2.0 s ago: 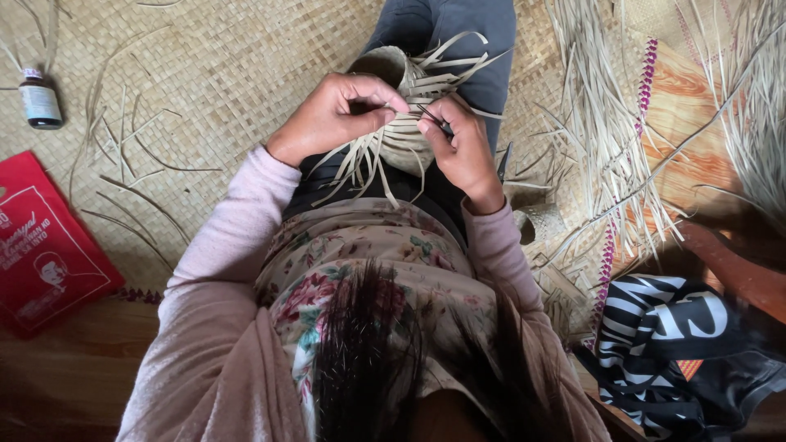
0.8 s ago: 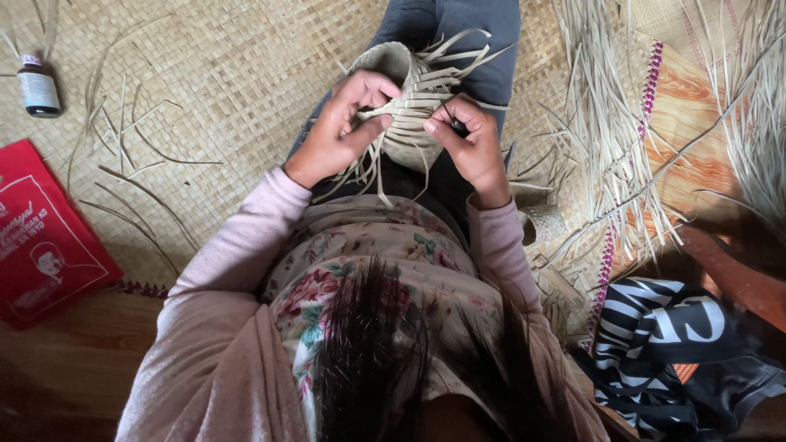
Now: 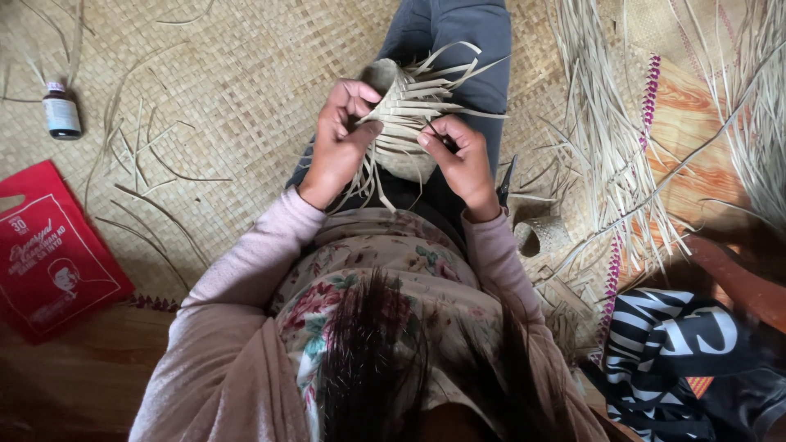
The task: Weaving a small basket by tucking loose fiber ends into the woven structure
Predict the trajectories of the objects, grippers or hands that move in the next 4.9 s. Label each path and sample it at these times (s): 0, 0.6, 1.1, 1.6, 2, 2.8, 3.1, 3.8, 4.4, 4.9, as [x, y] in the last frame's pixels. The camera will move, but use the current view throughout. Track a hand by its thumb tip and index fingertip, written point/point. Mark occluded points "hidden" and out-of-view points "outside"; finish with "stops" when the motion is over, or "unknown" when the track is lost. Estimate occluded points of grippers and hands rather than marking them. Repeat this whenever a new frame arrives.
thin dark metal weaving tool: [441, 136] [444, 137] [471, 126] [443, 126] [453, 136] [451, 141] [454, 135] hidden hidden hidden
left hand: [378, 128]/[376, 98] [383, 124]/[380, 94] [373, 124]/[370, 85] [409, 139]/[420, 122] [418, 141]/[424, 125] [415, 141]/[423, 126] [417, 139]/[421, 116] [400, 118]/[428, 95] [410, 126]/[425, 103] [412, 142]/[417, 139]
right hand: [422, 140]/[425, 140] [423, 129]/[422, 131] [462, 117]/[458, 112] [427, 134]/[431, 123] [437, 145]/[437, 147] [428, 144]/[432, 145] [433, 139]/[436, 142] [441, 153]/[422, 130] [426, 144]/[419, 136] [425, 130]/[417, 135]

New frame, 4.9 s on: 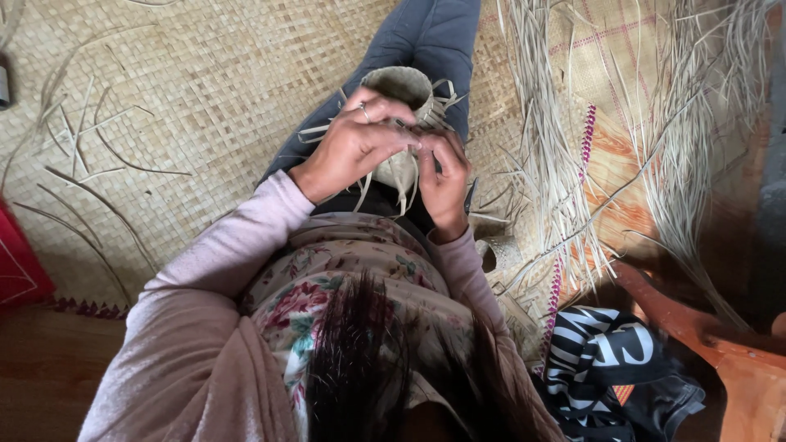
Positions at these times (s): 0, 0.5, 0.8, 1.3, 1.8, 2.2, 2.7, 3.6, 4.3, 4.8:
left hand: [409, 146]/[415, 144] [385, 127]/[390, 128] [398, 124]/[398, 113] [380, 116]/[387, 106] [386, 129]/[394, 136] [391, 121]/[397, 126] [385, 128]/[386, 131] [380, 128]/[382, 127] [387, 123]/[391, 124] [403, 117]/[403, 113]
right hand: [420, 137]/[412, 141] [421, 136]/[413, 129] [419, 135]/[411, 131] [408, 136]/[403, 125] [412, 139]/[408, 129] [415, 135]/[409, 126] [416, 135]/[412, 127] [413, 140]/[411, 129] [418, 140]/[414, 130] [421, 140]/[419, 130]

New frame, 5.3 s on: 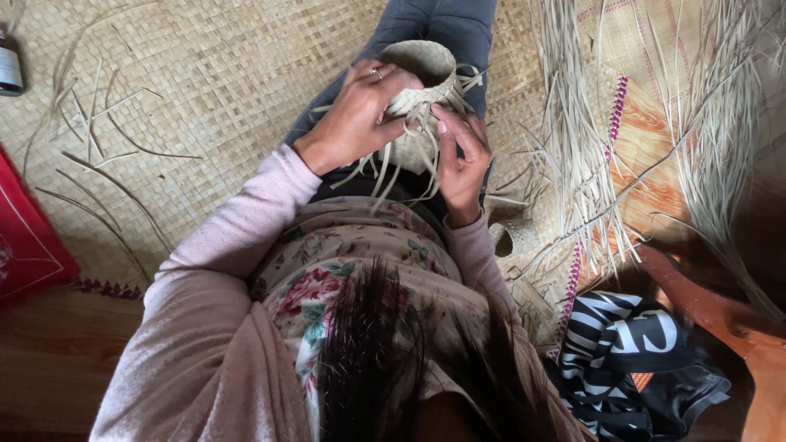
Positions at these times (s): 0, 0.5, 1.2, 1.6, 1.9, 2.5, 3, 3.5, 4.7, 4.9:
left hand: [407, 124]/[417, 90] [398, 119]/[420, 73] [408, 102]/[409, 100] [400, 103]/[413, 94] [398, 110]/[409, 96] [405, 119]/[420, 106] [401, 118]/[420, 108] [395, 103]/[418, 98] [400, 110]/[430, 90] [404, 109]/[434, 96]
right hand: [439, 125]/[433, 109] [453, 143]/[443, 111] [462, 152]/[453, 124] [464, 156]/[461, 132] [466, 161]/[466, 163] [429, 138]/[433, 137] [428, 143]/[429, 141] [450, 127]/[444, 122] [433, 136]/[422, 116] [431, 136]/[426, 119]

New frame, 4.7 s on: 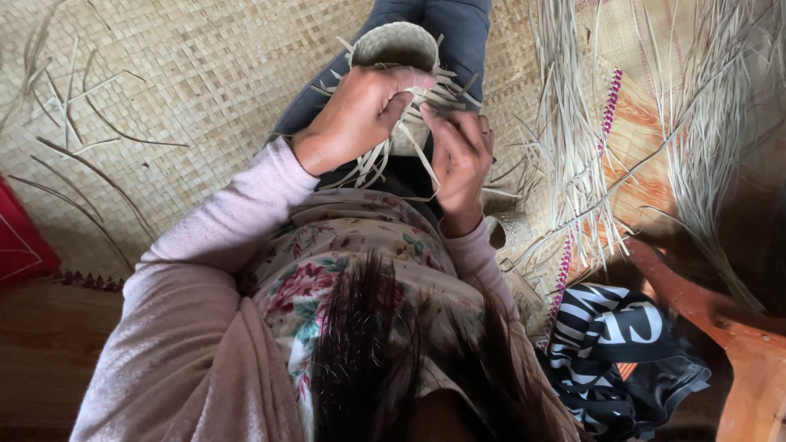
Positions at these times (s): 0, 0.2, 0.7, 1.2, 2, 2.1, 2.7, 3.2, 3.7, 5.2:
left hand: [399, 100]/[430, 80] [403, 100]/[434, 86] [413, 116]/[426, 116] [394, 87]/[389, 89] [398, 95]/[404, 99] [376, 89]/[380, 94] [401, 111]/[404, 111] [393, 104]/[387, 111] [398, 107]/[389, 116] [414, 92]/[401, 113]

